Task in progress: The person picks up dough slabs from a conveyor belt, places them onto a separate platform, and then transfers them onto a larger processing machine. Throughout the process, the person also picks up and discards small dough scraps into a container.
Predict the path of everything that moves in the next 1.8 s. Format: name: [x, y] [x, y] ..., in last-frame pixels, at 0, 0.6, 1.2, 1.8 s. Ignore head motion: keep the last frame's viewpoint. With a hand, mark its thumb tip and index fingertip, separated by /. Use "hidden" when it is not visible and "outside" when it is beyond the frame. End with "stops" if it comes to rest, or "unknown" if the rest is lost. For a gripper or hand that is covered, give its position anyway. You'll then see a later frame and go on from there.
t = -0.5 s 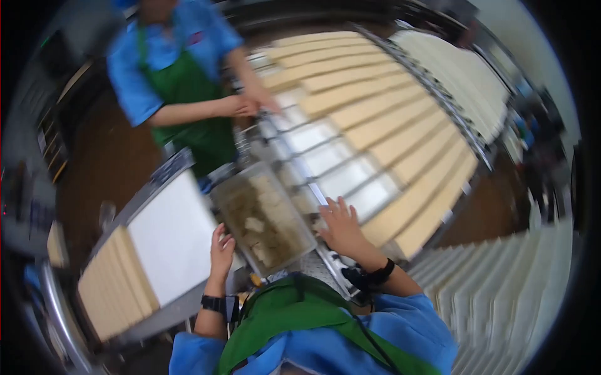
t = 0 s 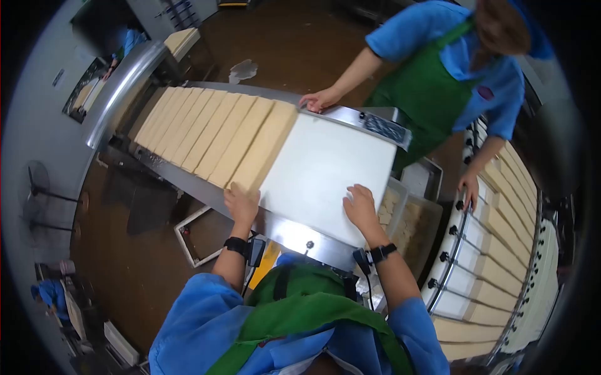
long pale yellow dough slab: [264, 148] [265, 148] [345, 192] [443, 303]
left hand: [258, 194]/[233, 184] [261, 189]/[237, 176] [313, 219]/[302, 189] [418, 307]/[442, 287]
right hand: [345, 200]/[350, 189] [270, 117]/[285, 103] [374, 167]/[403, 172] [468, 305]/[464, 314]

